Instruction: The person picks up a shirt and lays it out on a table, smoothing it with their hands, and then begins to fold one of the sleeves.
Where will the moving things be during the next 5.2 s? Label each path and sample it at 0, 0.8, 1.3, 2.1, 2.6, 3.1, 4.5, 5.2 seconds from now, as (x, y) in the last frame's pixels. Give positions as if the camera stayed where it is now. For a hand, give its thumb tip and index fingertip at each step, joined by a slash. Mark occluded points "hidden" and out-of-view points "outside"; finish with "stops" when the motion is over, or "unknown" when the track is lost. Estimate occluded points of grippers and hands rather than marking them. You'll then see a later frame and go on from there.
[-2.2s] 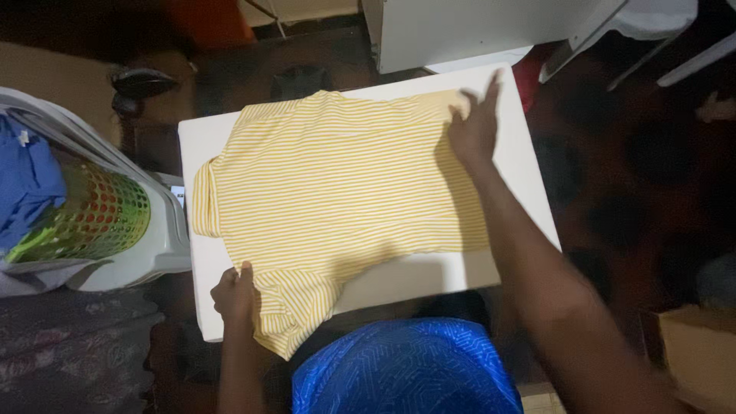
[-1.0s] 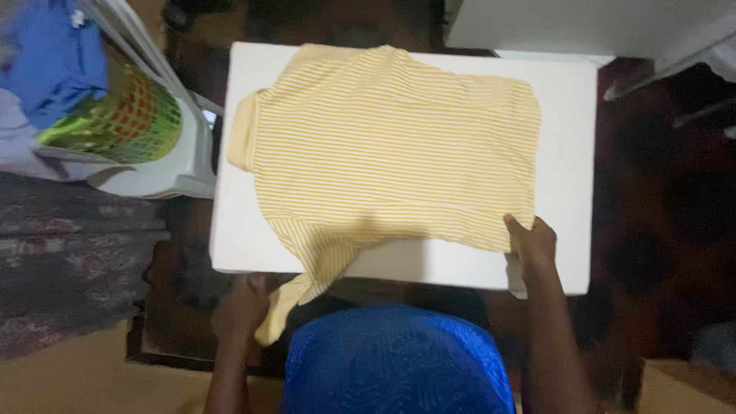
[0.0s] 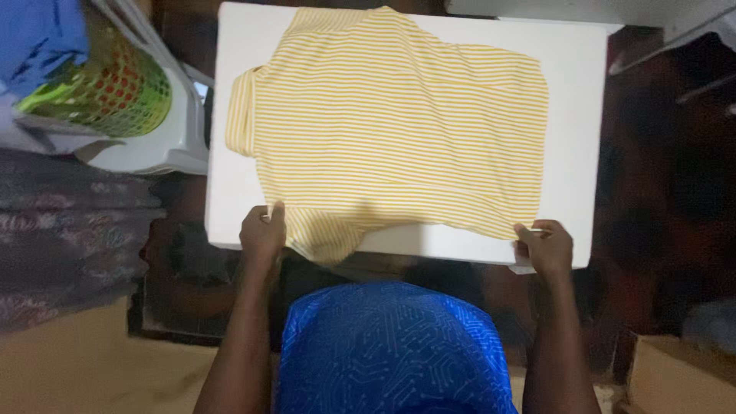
yellow and white striped shirt: (389, 131) (378, 133) (380, 135) (385, 134) (373, 132) (379, 133) (404, 88) (405, 111)
left hand: (281, 206)/(273, 220) (237, 157)/(234, 152) (238, 145)/(230, 144) (236, 132)/(221, 136) (256, 180)/(249, 192) (317, 183)/(310, 168) (414, 133)/(393, 93) (421, 157)/(398, 119)
right hand: (516, 228)/(532, 229) (443, 216)/(448, 204) (443, 218)/(451, 206) (445, 219)/(453, 205) (507, 219)/(532, 209) (469, 184)/(486, 170) (441, 104)/(454, 64) (429, 92)/(442, 59)

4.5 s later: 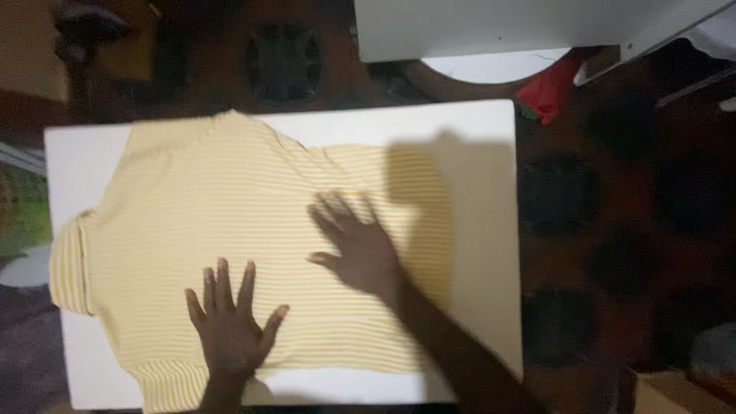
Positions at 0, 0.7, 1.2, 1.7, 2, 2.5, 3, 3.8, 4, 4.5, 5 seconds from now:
yellow and white striped shirt: (260, 255) (274, 274) (279, 284) (277, 300) (274, 303) (278, 295) (277, 292) (279, 284) (282, 288) (277, 290) (282, 280)
left hand: (287, 305)/(250, 264) (307, 323)/(265, 290) (289, 328)/(270, 296) (300, 328)/(270, 295) (300, 336)/(268, 301) (290, 337)/(259, 304) (293, 335)/(259, 305) (300, 340)/(268, 307) (303, 340)/(269, 308) stops
right hand: (316, 254)/(320, 204) (302, 238)/(308, 196) (296, 327)/(321, 282) (378, 312)/(389, 303) (369, 342)/(406, 301) (409, 334)/(456, 302) (414, 325)/(463, 295) (446, 220)/(483, 192) (338, 282)/(334, 240) (365, 175)/(391, 140) (427, 193)/(454, 152)

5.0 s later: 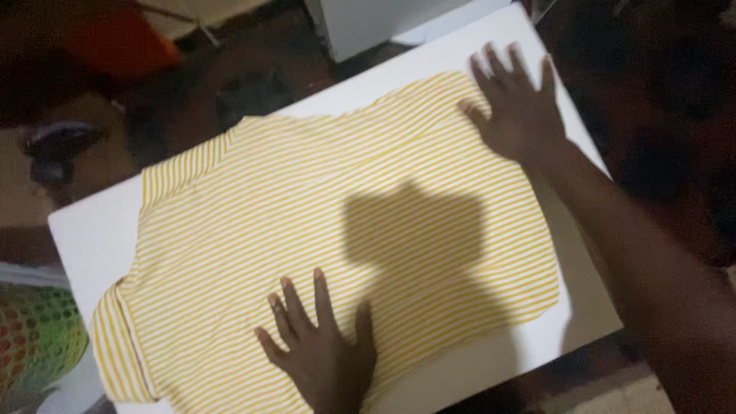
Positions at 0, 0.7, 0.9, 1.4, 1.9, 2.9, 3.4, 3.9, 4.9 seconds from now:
yellow and white striped shirt: (322, 246) (315, 250) (315, 244) (328, 261) (334, 264) (329, 268) (324, 260) (310, 250) (333, 260)
left hand: (366, 306)/(315, 274) (356, 300)/(313, 270) (357, 293)/(311, 263) (348, 294)/(310, 266) (239, 399)/(205, 370) (142, 202)/(121, 212) (262, 256)/(254, 241) (287, 330)/(221, 296) (291, 349)/(225, 307)
right hand: (455, 113)/(471, 66) (492, 238)/(523, 186) (481, 228)/(522, 185) (362, 302)/(380, 245) (367, 310)/(387, 248) (361, 312)/(380, 255) (362, 307)/(383, 247) (364, 296)/(384, 234) (352, 221)/(350, 171)

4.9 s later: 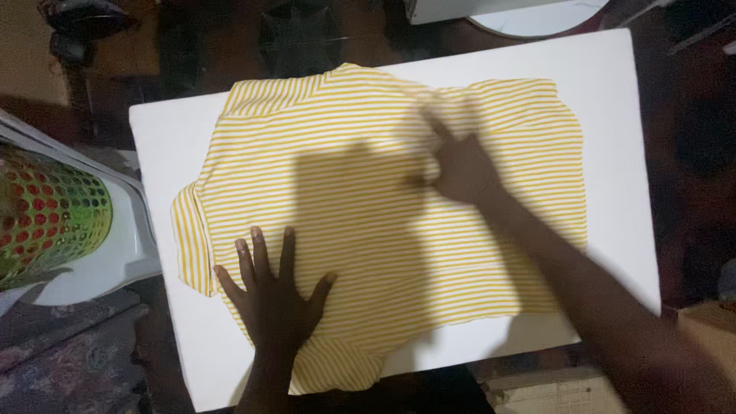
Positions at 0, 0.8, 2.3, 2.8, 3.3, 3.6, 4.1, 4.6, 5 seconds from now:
left hand: (335, 277)/(287, 231) (331, 272)/(281, 228) (316, 371)/(278, 329) (306, 361)/(268, 321) (306, 355)/(271, 317) (316, 358)/(280, 320) (275, 327)/(246, 330) (304, 368)/(296, 384) (255, 297)/(269, 295)
right hand: (404, 182)/(410, 136) (577, 234)/(620, 201) (542, 256)/(540, 255) (566, 248)/(571, 253) (582, 266)/(592, 259) (538, 293)/(534, 287) (547, 262)/(575, 267) (543, 273)/(544, 277) (561, 255)/(546, 253)

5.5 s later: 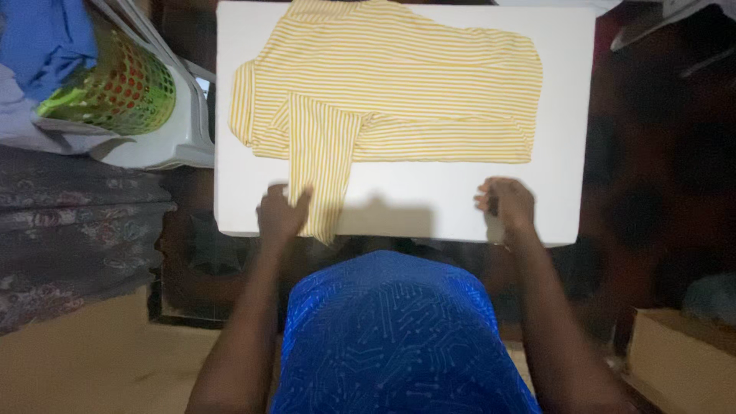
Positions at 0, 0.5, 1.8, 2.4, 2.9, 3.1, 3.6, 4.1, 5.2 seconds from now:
yellow and white striped shirt: (385, 94) (391, 96) (392, 96) (383, 97) (382, 88) (383, 87) (382, 92) (394, 88) (387, 80)
left hand: (310, 190)/(282, 187) (323, 164)/(308, 164) (366, 144)/(372, 143) (382, 168)/(384, 149) (388, 179)/(389, 165) (391, 182)/(392, 167) (400, 180)/(404, 170) (412, 193)/(402, 176) (398, 176)/(380, 168)
right hand: (494, 184)/(489, 184) (377, 220)/(377, 193) (398, 185)/(401, 167) (403, 188)/(418, 173) (402, 188)/(406, 182) (407, 184)/(409, 179) (411, 188)/(413, 170) (415, 192)/(414, 180) (413, 176)/(431, 171)

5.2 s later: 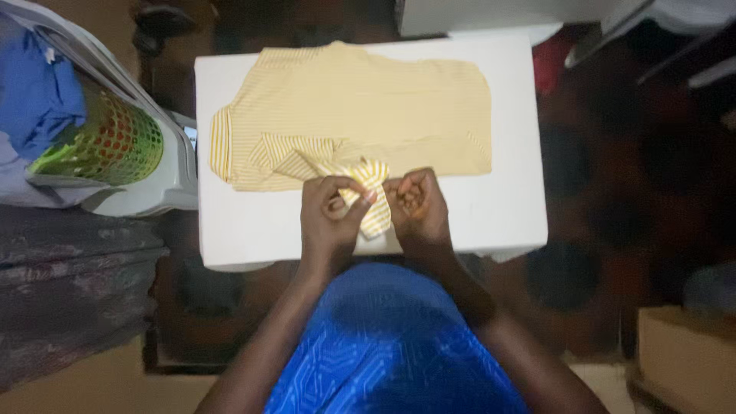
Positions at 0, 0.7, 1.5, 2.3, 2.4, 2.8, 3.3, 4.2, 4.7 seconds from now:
left hand: (372, 197)/(356, 192) (354, 202)/(354, 189) (355, 195)/(360, 186) (351, 186)/(350, 182) (347, 187)/(340, 172) (342, 186)/(323, 156) (342, 198)/(334, 170) (354, 209)/(360, 204) (354, 205)/(359, 199)
right hand: (388, 198)/(403, 191) (368, 195)/(391, 185) (374, 197)/(397, 193) (366, 198)/(382, 194) (368, 202)/(383, 195) (364, 211)/(370, 188) (369, 206)/(374, 189) (369, 211)/(367, 205) (372, 205)/(386, 199)

